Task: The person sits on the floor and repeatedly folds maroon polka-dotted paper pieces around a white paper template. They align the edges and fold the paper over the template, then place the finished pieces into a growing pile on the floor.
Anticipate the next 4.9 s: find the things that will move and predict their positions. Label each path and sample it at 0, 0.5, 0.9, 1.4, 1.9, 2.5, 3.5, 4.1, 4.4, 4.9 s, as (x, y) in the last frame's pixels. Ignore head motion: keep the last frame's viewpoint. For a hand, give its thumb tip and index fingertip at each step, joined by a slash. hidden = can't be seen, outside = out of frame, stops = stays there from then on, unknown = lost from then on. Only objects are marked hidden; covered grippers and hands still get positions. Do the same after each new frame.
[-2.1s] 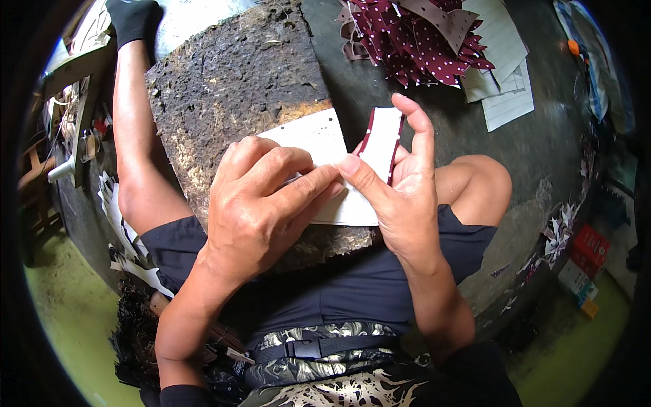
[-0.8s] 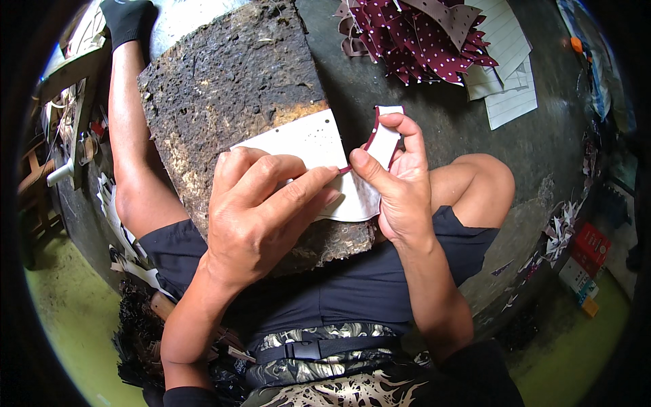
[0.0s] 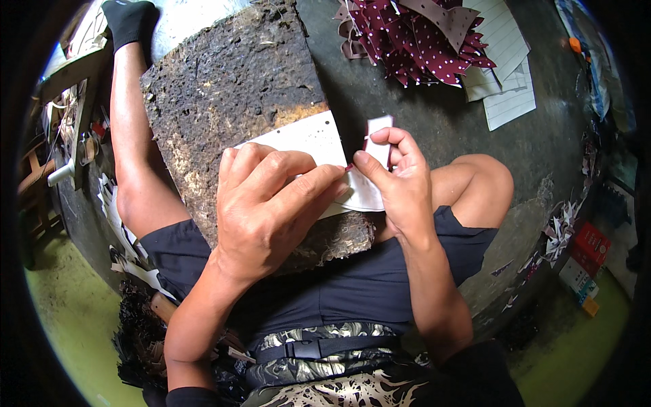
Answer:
maroon polka-dot piece with white backing: (361, 191) (355, 196) (360, 193) (362, 192) (363, 189) (392, 189) (306, 201) (291, 199) (283, 208) (284, 210)
left hand: (331, 193)/(333, 172) (330, 191)/(330, 170) (330, 190)/(330, 173) (335, 187)/(333, 175) (340, 182)/(336, 171) (354, 216)/(384, 214) (257, 208)/(279, 182) (290, 239)/(301, 212) (334, 271)/(333, 246) (327, 273)/(330, 249)
right hand: (352, 155)/(368, 134) (343, 164)/(341, 162) (350, 162)/(349, 165) (353, 159)/(351, 163) (355, 151)/(356, 154) (421, 300)/(410, 264) (350, 264)/(364, 210) (359, 256)/(368, 213) (350, 262)/(366, 231) (353, 258)/(369, 237)

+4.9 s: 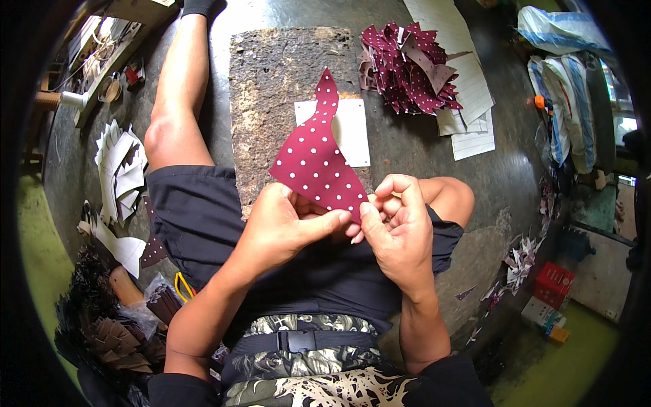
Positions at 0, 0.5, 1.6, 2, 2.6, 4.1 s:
maroon polka-dot piece with white backing: (316, 158) (357, 185) hidden hidden hidden hidden
maroon polka-dot piece with white backing: hidden hidden hidden hidden (96, 198) (265, 186)
left hand: (341, 213)/(345, 195) (350, 248)/(354, 238) (96, 172)/(96, 165) (123, 163)/(117, 150) (101, 154)/(112, 137) (234, 178)/(193, 146)
right hand: (361, 206)/(375, 189) (370, 155)/(369, 147) (455, 118)/(453, 109) (442, 145)/(439, 135) (405, 135)/(403, 116) (352, 180)/(357, 148)

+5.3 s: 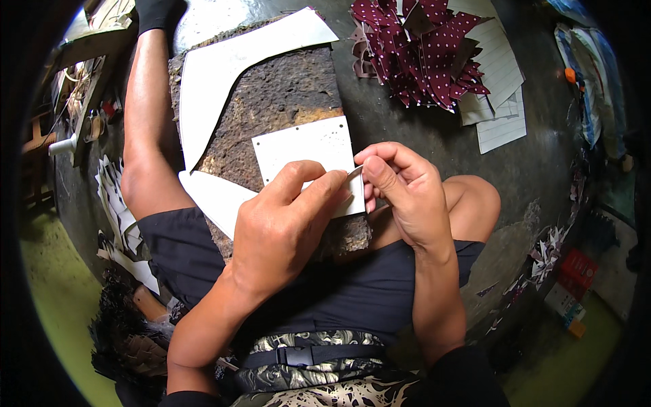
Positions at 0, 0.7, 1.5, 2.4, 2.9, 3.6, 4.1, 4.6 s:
maroon polka-dot piece with white backing: (232, 203) (230, 205) (221, 206) (348, 206) (349, 213) (363, 205) (360, 208) (362, 214)
right hand: (360, 161)/(351, 161) (356, 157)/(349, 165) (354, 151)/(349, 168) (354, 141)/(353, 158) (353, 132)/(356, 148) (377, 165)/(417, 129) (357, 155)/(392, 124) (358, 165)/(398, 126)

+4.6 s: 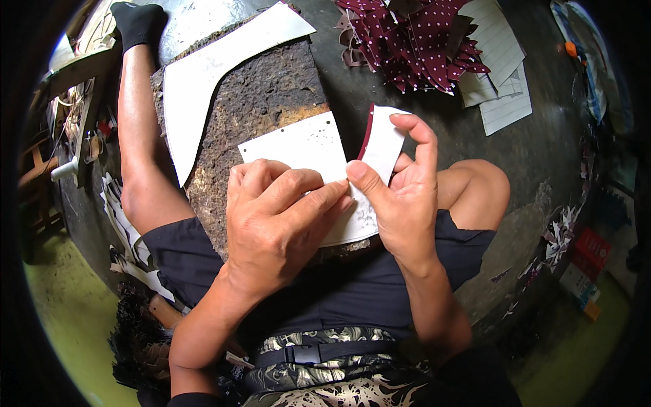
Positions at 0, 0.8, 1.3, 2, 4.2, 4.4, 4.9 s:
maroon polka-dot piece with white backing: (361, 212) (365, 205) (363, 200) (363, 194) (348, 252) (355, 226) (360, 216)
left hand: (336, 205)/(340, 185) (335, 208)/(337, 186) (336, 206)/(337, 187) (339, 198)/(339, 185) (332, 234)/(321, 215) (335, 204)/(326, 183) (338, 199)/(338, 174)
right hand: (352, 161)/(393, 115) (354, 156)/(384, 123) (358, 154)/(382, 131) (376, 152)/(385, 143) (376, 206)/(381, 165) (343, 186)/(340, 174) (349, 156)/(349, 163)

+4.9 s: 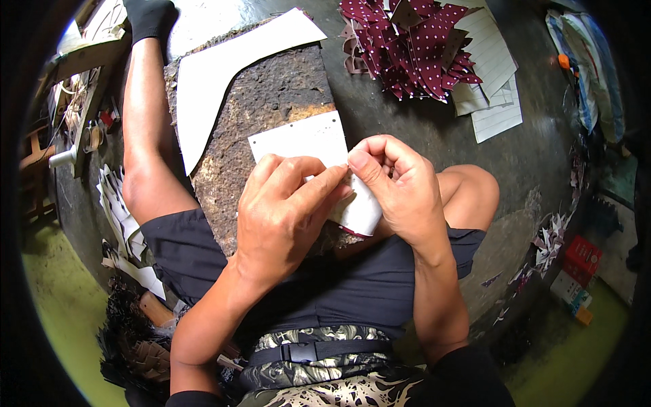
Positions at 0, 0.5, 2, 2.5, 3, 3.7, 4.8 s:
maroon polka-dot piece with white backing: (359, 211) (356, 205) (355, 188) (351, 193) (352, 192) (352, 192) (428, 141)
left hand: (338, 194)/(340, 170) (339, 193)/(343, 169) (332, 196)/(338, 174) (328, 203)/(335, 182) (328, 202)/(336, 183) (330, 202)/(338, 183) (369, 200)/(373, 179)
right hand: (350, 153)/(349, 161) (356, 149)/(361, 154) (355, 141)/(360, 149) (351, 144)/(354, 151) (351, 143)/(356, 147) (354, 134)/(361, 139) (443, 134)/(446, 138)

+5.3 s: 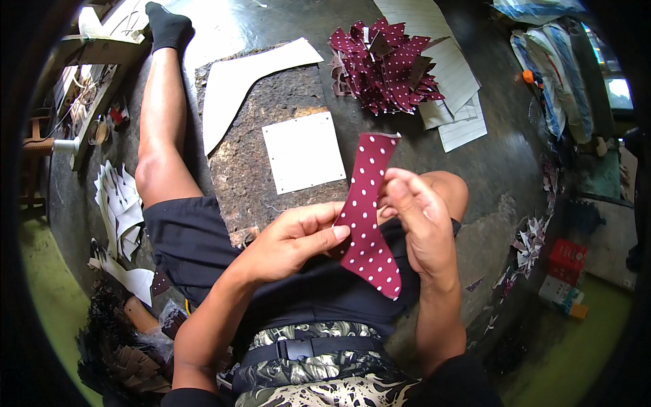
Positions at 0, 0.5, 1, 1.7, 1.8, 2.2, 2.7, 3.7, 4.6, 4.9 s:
maroon polka-dot piece with white backing: (237, 74) (237, 74) (237, 74) (237, 74) (293, 57) (298, 116) (244, 200) (272, 258) (305, 226) (316, 224)
left hand: (343, 228)/(363, 210) (338, 218)/(341, 220) (337, 217)/(338, 218) (277, 66)/(271, 47) (279, 63)/(274, 49) (280, 133)/(269, 103) (325, 177)/(327, 152) (326, 184)/(333, 156) (321, 188)/(329, 161) (320, 191)/(328, 163)
right hand: (388, 181)/(381, 176) (370, 190)/(372, 196) (367, 188)/(362, 190) (415, 44)/(432, 44) (371, 51)/(379, 43) (314, 101)/(310, 95) (335, 165)/(335, 157) (337, 148)/(338, 155) (339, 142)/(339, 155) (338, 143)/(340, 155)

